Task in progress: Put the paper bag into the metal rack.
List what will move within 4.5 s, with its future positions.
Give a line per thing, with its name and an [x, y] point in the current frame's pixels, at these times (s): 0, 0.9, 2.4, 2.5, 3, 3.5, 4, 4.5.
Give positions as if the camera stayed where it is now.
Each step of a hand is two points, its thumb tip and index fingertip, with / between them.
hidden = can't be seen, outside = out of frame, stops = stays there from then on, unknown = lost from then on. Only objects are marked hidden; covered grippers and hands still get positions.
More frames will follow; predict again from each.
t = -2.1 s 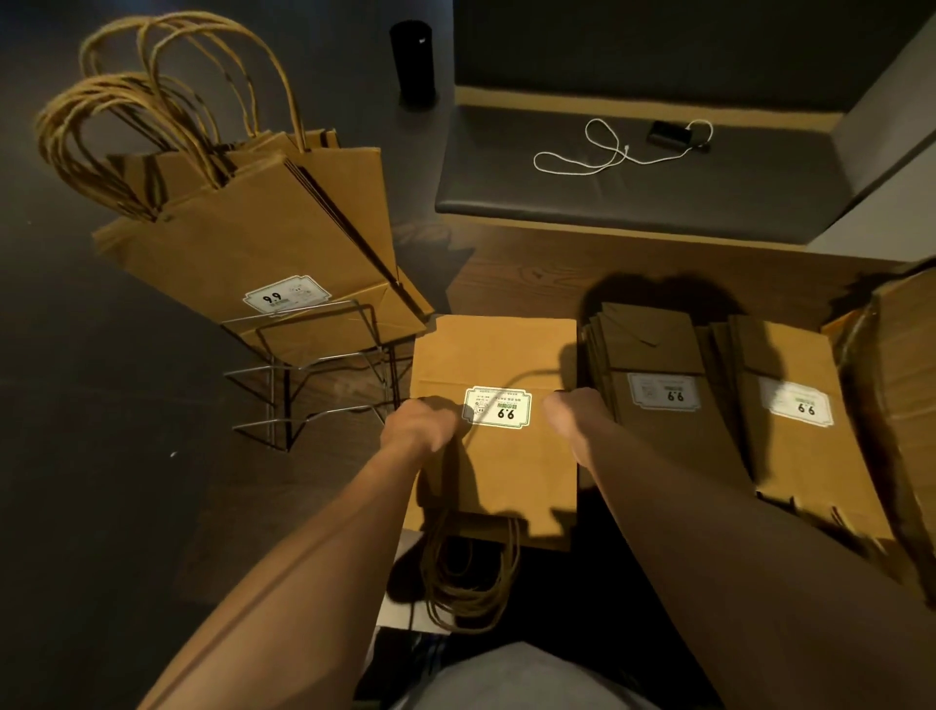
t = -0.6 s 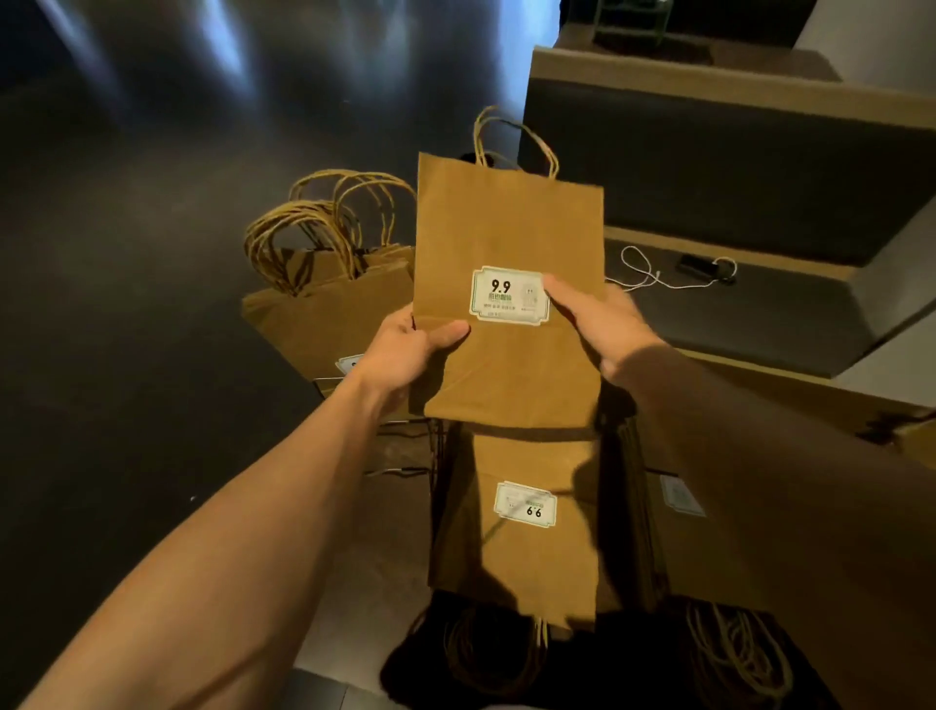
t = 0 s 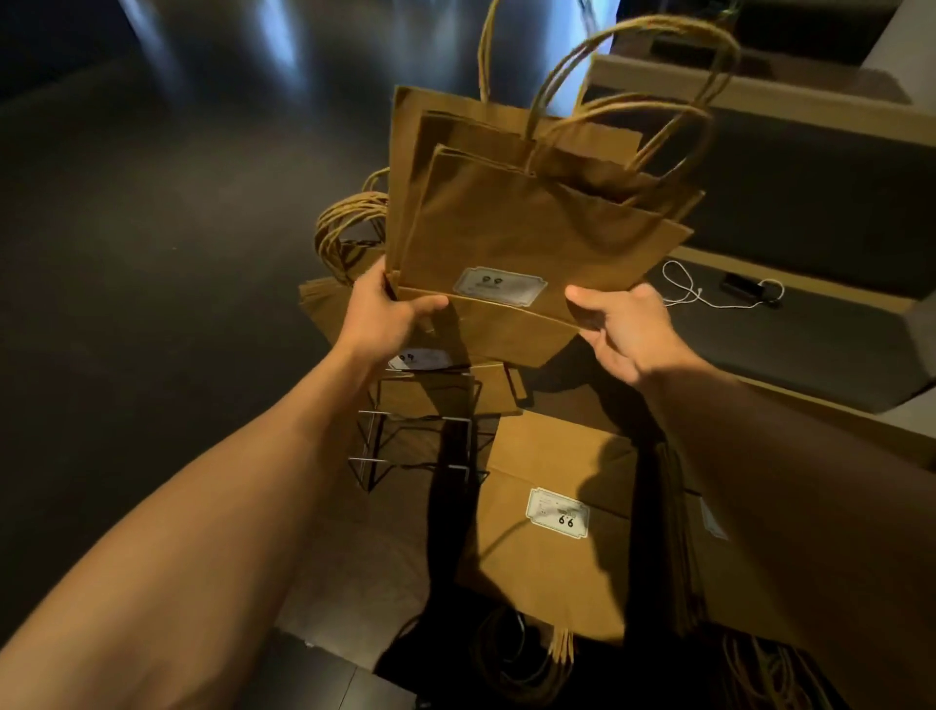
bunch of large brown paper bags: [515, 242] [430, 247] [425, 321] stops
bunch of large brown paper bags: [556, 527] [556, 527] [556, 527] [556, 527] [556, 527] [552, 516] [554, 513] [619, 486]
left hand: [447, 291]/[427, 258] [358, 282]/[362, 280] [333, 319]/[337, 325] [333, 329]/[333, 328] [446, 364]/[438, 390] [513, 488]/[501, 492] [506, 496]/[490, 503] [549, 435]/[519, 398]
right hand: [564, 299]/[572, 280] [506, 259]/[516, 231] [513, 348]/[511, 355] [512, 346]/[511, 351] [547, 403]/[553, 401] [603, 496]/[605, 510] [619, 506]/[625, 508] [659, 441]/[646, 428]

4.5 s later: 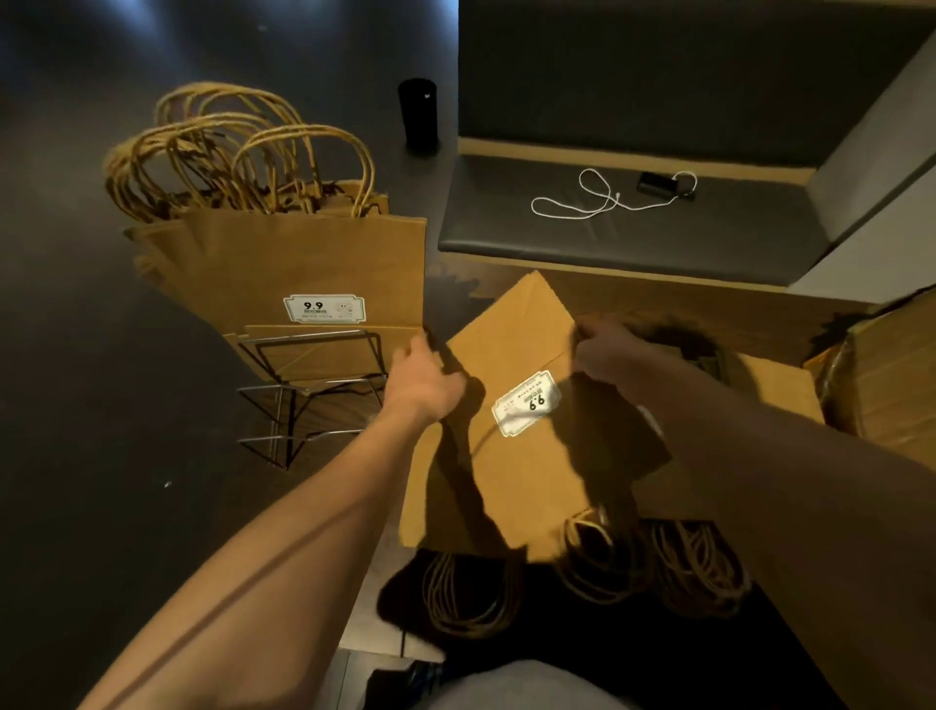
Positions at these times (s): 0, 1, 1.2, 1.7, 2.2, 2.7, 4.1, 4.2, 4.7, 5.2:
bunch of large brown paper bags: [544, 407] [490, 228] [459, 211] [329, 170] [320, 176] [279, 243] [277, 295] stops
bunch of large brown paper bags: [443, 505] [443, 505] [443, 505] [443, 505] [443, 505] [443, 505] [443, 505] [443, 505] [485, 451] [490, 456]
left hand: [463, 373]/[429, 341] [449, 294]/[433, 269] [386, 266]/[383, 248] [249, 231]/[240, 219] [348, 349]/[324, 362] [372, 360]/[360, 365] [285, 331]/[282, 351] [320, 330]/[328, 340] [446, 419]/[435, 421] [453, 440]/[439, 450]
right hand: [573, 355]/[561, 344] [545, 277]/[554, 267] [537, 266]/[536, 243] [435, 213]/[434, 183] [417, 225]/[425, 196] [370, 259]/[388, 244] [430, 318]/[441, 306] [443, 322]/[452, 310] [526, 405]/[536, 415] [537, 434]/[542, 442]

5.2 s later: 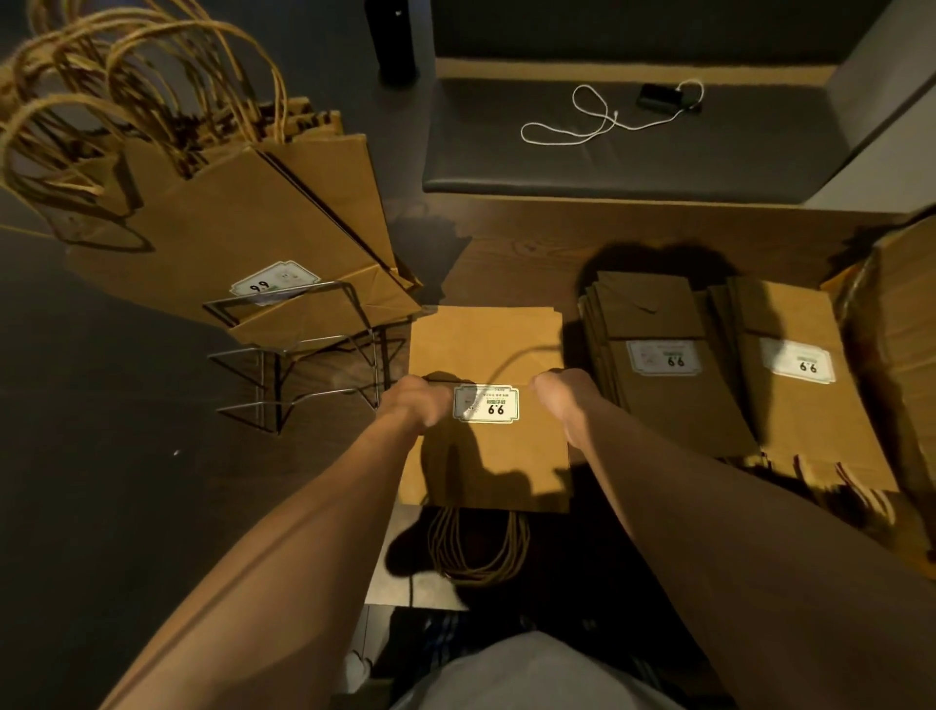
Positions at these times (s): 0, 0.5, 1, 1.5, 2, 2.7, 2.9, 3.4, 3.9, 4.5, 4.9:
bunch of large brown paper bags: [487, 410] [502, 360] [640, 274] [432, 177] [310, 93] [255, 116] [237, 141] [196, 187] [252, 220] [256, 238] [245, 259]
left hand: [448, 396]/[435, 407] [448, 341]/[437, 349] [521, 252]/[526, 167] [401, 236]/[384, 201] [256, 203]/[235, 180] [335, 317]/[329, 330] [327, 328]/[322, 318] [271, 290]/[273, 316] [131, 300]/[148, 302] [185, 319]/[197, 318] [209, 335]/[194, 348]
right hand: [536, 384]/[541, 391] [573, 292]/[561, 314] [583, 214]/[552, 233] [469, 138]/[581, 102] [425, 143]/[431, 133] [369, 156]/[372, 140] [357, 177]/[362, 174] [320, 227]/[326, 227] [356, 264]/[381, 284] [373, 278]/[385, 285] [359, 283]/[381, 294]

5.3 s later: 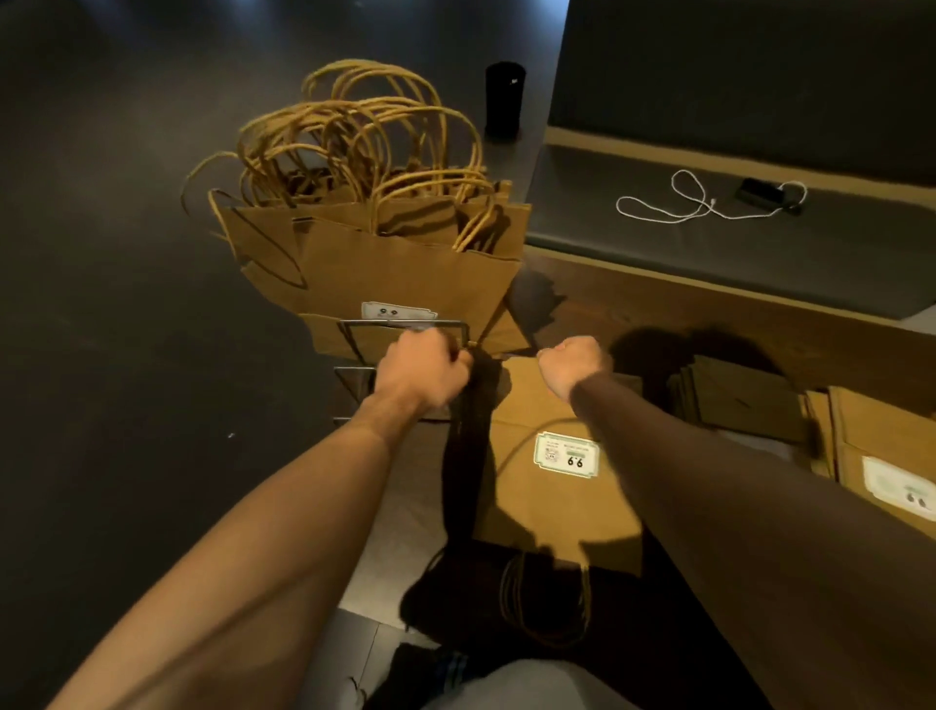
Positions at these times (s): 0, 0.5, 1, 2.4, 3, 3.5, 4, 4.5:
bunch of large brown paper bags: [563, 466] [566, 461] [574, 456] [579, 215] [494, 190] [417, 238] [421, 240] [412, 258]
left hand: [468, 354]/[453, 371] [527, 458]/[514, 460] [534, 457]/[510, 463] [499, 246]/[491, 217] [423, 359]/[418, 367] [421, 364]/[417, 346] [413, 363]/[404, 342] [411, 368]/[410, 373]
right hand: [546, 354]/[556, 355] [606, 456]/[619, 465] [640, 449]/[637, 447] [624, 294]/[627, 261] [546, 252]/[552, 235] [476, 264]/[487, 245] [484, 252]/[505, 240] [475, 265]/[492, 233]

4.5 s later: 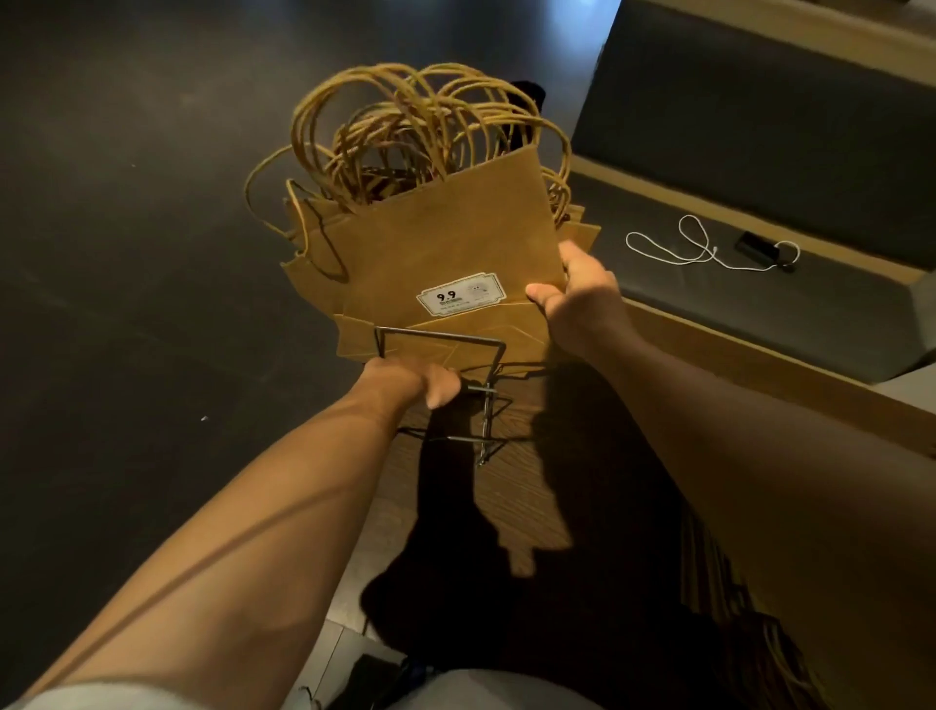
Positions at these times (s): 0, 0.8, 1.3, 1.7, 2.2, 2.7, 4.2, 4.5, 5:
bunch of large brown paper bags: [450, 268] [425, 296] [425, 296] [425, 296] [425, 296] [425, 296] [425, 296] hidden hidden
bunch of small brown paper bags: [760, 507] [760, 507] [739, 483] [732, 503] [730, 503] [735, 492] [658, 333] [568, 288] [477, 319]
left hand: [438, 380]/[432, 384] [462, 345]/[444, 353] [668, 428]/[656, 430] [759, 519]/[722, 521] [733, 515]/[712, 514] [733, 505]/[712, 505] [601, 339]/[596, 321] [494, 308]/[497, 297] [415, 325]/[393, 302]
right hand: [523, 286]/[540, 255] [557, 345]/[565, 327] [736, 439]/[734, 440] unknown

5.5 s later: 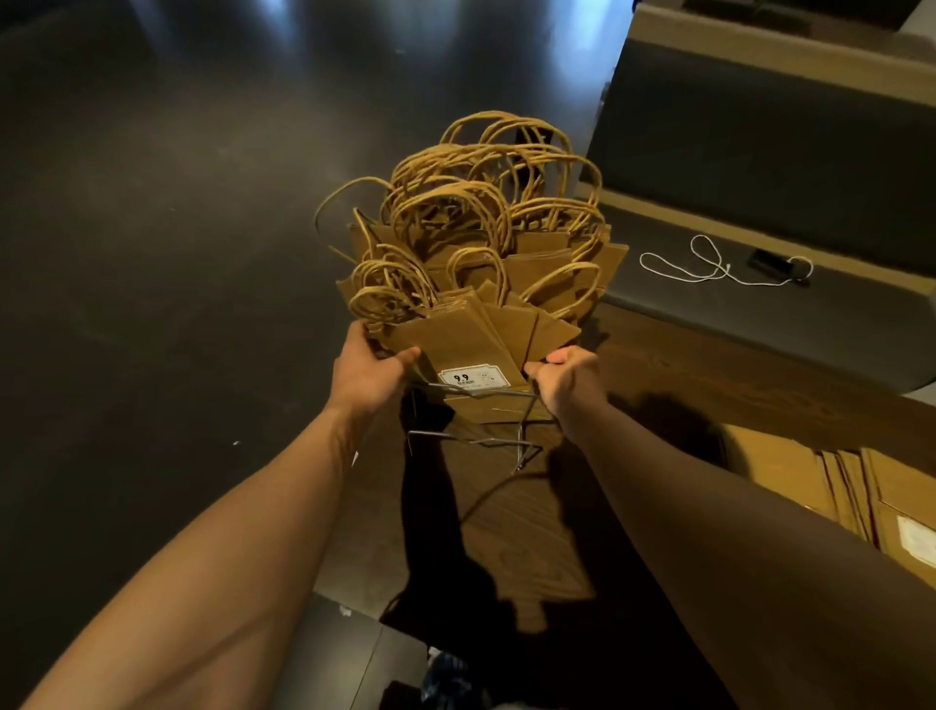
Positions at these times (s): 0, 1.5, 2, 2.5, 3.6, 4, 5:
single small brown paper bag: [538, 337] [552, 329] [552, 329] [603, 381] [599, 304] [610, 312] [530, 332]
left hand: [414, 345]/[388, 321] [342, 310]/[361, 329] [387, 349]/[399, 375] [500, 370]/[496, 395] [534, 315]/[540, 326] [549, 341]/[545, 304] [392, 314]/[364, 315]
right hand: [524, 359]/[545, 356] [522, 373]/[521, 370] [536, 371]/[543, 360] [580, 395]/[609, 346] [683, 314]/[757, 314] [625, 332]/[636, 316] [544, 353]/[539, 354]

